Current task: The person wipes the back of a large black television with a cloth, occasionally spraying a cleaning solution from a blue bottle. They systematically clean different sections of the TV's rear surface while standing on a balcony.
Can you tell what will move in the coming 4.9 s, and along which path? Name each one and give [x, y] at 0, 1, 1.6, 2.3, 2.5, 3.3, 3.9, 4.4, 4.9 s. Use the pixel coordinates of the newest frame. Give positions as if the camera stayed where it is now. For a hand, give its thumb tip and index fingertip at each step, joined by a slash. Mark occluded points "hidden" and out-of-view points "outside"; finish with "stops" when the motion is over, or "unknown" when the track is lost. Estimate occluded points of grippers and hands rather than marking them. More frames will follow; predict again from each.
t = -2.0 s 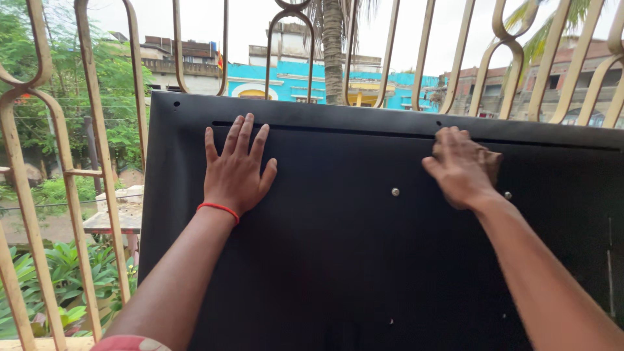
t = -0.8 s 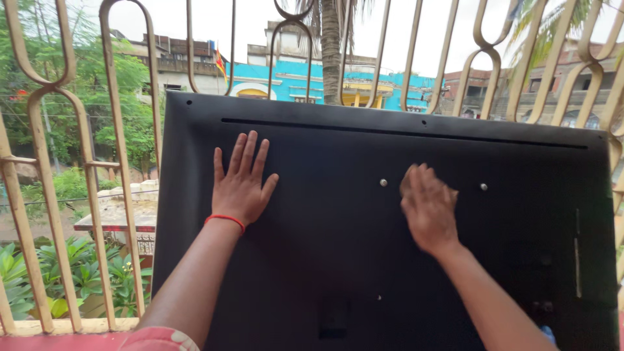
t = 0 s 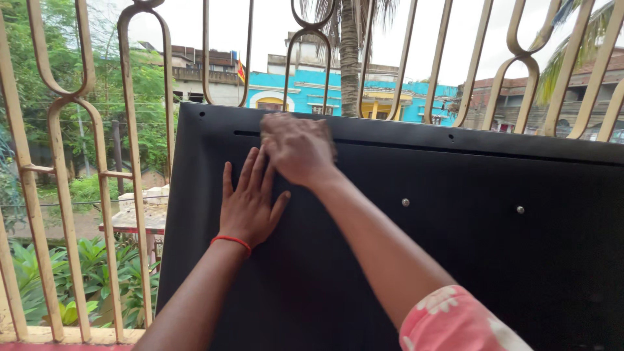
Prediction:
brown cleaning cloth: [310, 138] [500, 167] [325, 140] [492, 158] [470, 158] [285, 173] [337, 261] [355, 229] [406, 205]
left hand: [288, 192]/[272, 153] [279, 158]/[259, 122] [275, 162]/[256, 126] [279, 159]/[259, 124] [280, 161]/[255, 123] [243, 151]/[230, 112] [273, 210]/[255, 173] [263, 216]/[244, 181] [312, 206]/[293, 167]
right hand: [270, 138]/[271, 118] [459, 149]/[470, 133] [280, 146]/[284, 115] [468, 143]/[477, 129] [436, 138]/[444, 130] [243, 204]/[233, 166] [319, 290]/[308, 266] [322, 252]/[321, 212] [379, 210]/[383, 183]

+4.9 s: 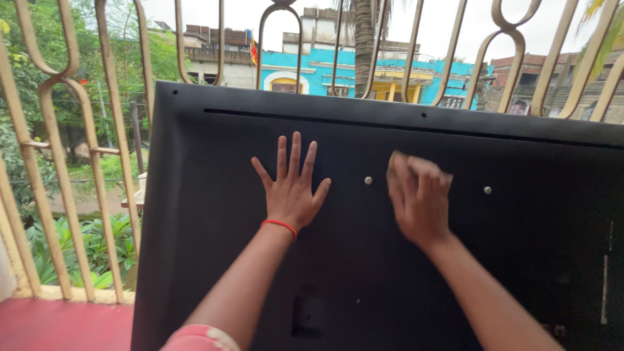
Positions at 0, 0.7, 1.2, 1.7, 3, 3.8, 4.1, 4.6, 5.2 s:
brown cleaning cloth: [419, 178] [393, 215] [366, 258] [387, 218] [463, 153] [474, 155] [496, 163] [445, 151] [343, 145]
left hand: [328, 180]/[311, 142] [324, 178]/[308, 139] [321, 177]/[306, 138] [322, 178]/[305, 139] [320, 187]/[315, 147] [317, 185]/[312, 149] [310, 163]/[306, 136] [309, 144]/[289, 106] [308, 144]/[284, 104]
right hand: [393, 184]/[398, 157] [361, 233]/[366, 198] [356, 287]/[340, 273] [362, 235]/[365, 202] [445, 149]/[456, 129] [458, 134]/[454, 128] [484, 135]/[476, 134] [415, 126]/[410, 119] [313, 117]/[312, 118]

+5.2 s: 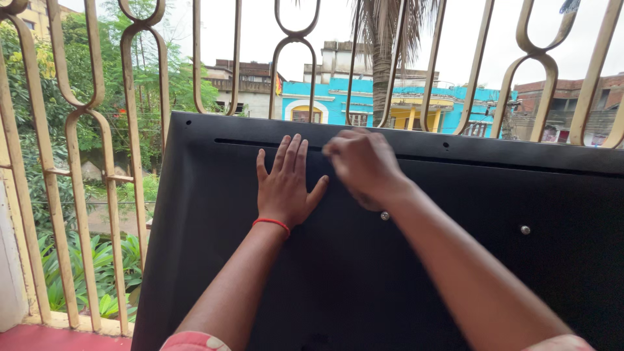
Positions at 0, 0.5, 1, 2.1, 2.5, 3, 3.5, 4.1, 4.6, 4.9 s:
brown cleaning cloth: [361, 179] [507, 198] [420, 184] [402, 185] [389, 183] [481, 197] [464, 203] [408, 208] [542, 212] [502, 206]
left hand: [326, 178]/[303, 139] [322, 175]/[299, 139] [326, 173]/[304, 139] [320, 174]/[299, 137] [315, 176]/[295, 140] [311, 169]/[292, 150] [339, 162]/[335, 134] [336, 165]/[331, 137] stops
right hand: [331, 152]/[330, 153] [479, 164]/[473, 163] [391, 156]/[387, 156] [380, 149]/[375, 149] [363, 152]/[368, 148] [449, 158]/[454, 156] [441, 162]/[439, 159] [378, 173]/[375, 166] [509, 174]/[503, 172] [480, 168]/[473, 158]

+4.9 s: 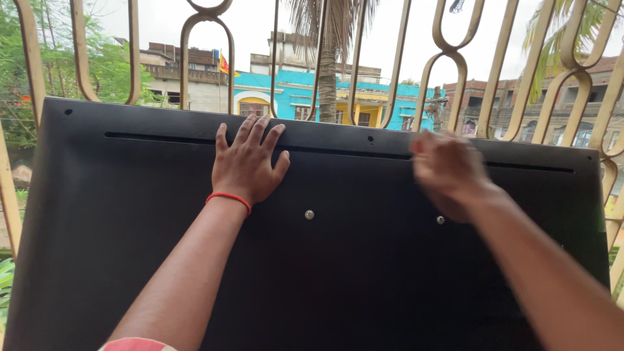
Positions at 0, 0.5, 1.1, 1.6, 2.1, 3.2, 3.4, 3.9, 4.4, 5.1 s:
brown cleaning cloth: [445, 193] [428, 197] [471, 197] [331, 185] [399, 190] [402, 201] [456, 203] [466, 205] [416, 206] [547, 208]
left hand: [284, 154]/[278, 126] [283, 156]/[278, 129] [287, 154]/[280, 125] [283, 150]/[278, 124] [282, 152]/[276, 126] [360, 163]/[358, 137] [359, 162]/[356, 137] [360, 166]/[354, 141] [361, 168]/[355, 143] [358, 171]/[350, 145]
right hand: [425, 157]/[419, 148] [405, 154]/[410, 156] [455, 156]/[456, 156] [304, 148]/[304, 140] [378, 148]/[382, 147] [392, 146]/[393, 148] [449, 152]/[453, 155] [461, 156]/[461, 154] [397, 153]/[401, 151] [542, 168]/[547, 164]

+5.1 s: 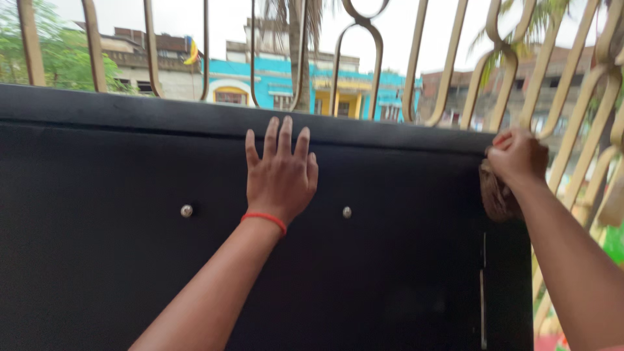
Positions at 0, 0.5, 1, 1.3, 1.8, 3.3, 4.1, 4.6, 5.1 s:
brown cleaning cloth: [497, 191] [362, 195] [405, 191] [498, 179] [367, 164] [396, 160] [328, 263] [329, 214] [312, 154]
left hand: [311, 159]/[303, 131] [324, 157]/[315, 131] [320, 161]/[313, 135] [321, 160]/[312, 135] [326, 160]/[314, 131] [274, 154]/[255, 111] [270, 156]/[256, 119] [278, 156]/[260, 117] [270, 153]/[254, 110]
right hand: [494, 152]/[499, 149] [339, 148]/[341, 147] [398, 134]/[399, 137] [514, 143]/[515, 145] [342, 116]/[349, 120] [354, 114]/[373, 115] [278, 297]/[259, 274] [306, 228]/[294, 190] [256, 143]/[251, 116]

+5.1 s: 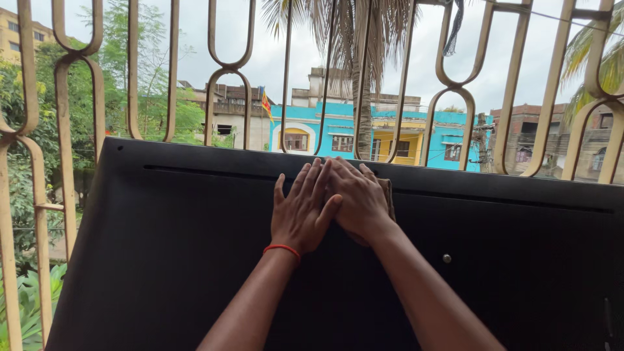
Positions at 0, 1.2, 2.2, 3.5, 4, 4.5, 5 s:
brown cleaning cloth: [376, 201] [409, 217] [402, 209] [369, 287] [388, 239] [358, 203] [324, 265]
left hand: [341, 199]/[328, 163] [334, 209]/[330, 184] [344, 216]/[330, 182] [351, 272]/[330, 228] [293, 239]/[292, 204] [292, 234]/[280, 197] [288, 234]/[285, 199]
right hand: [328, 190]/[324, 167] [363, 208]/[378, 176] [368, 189]/[386, 163] [325, 312]/[334, 275] [364, 267]/[360, 225] [306, 209]/[327, 170] [279, 300]/[288, 243]

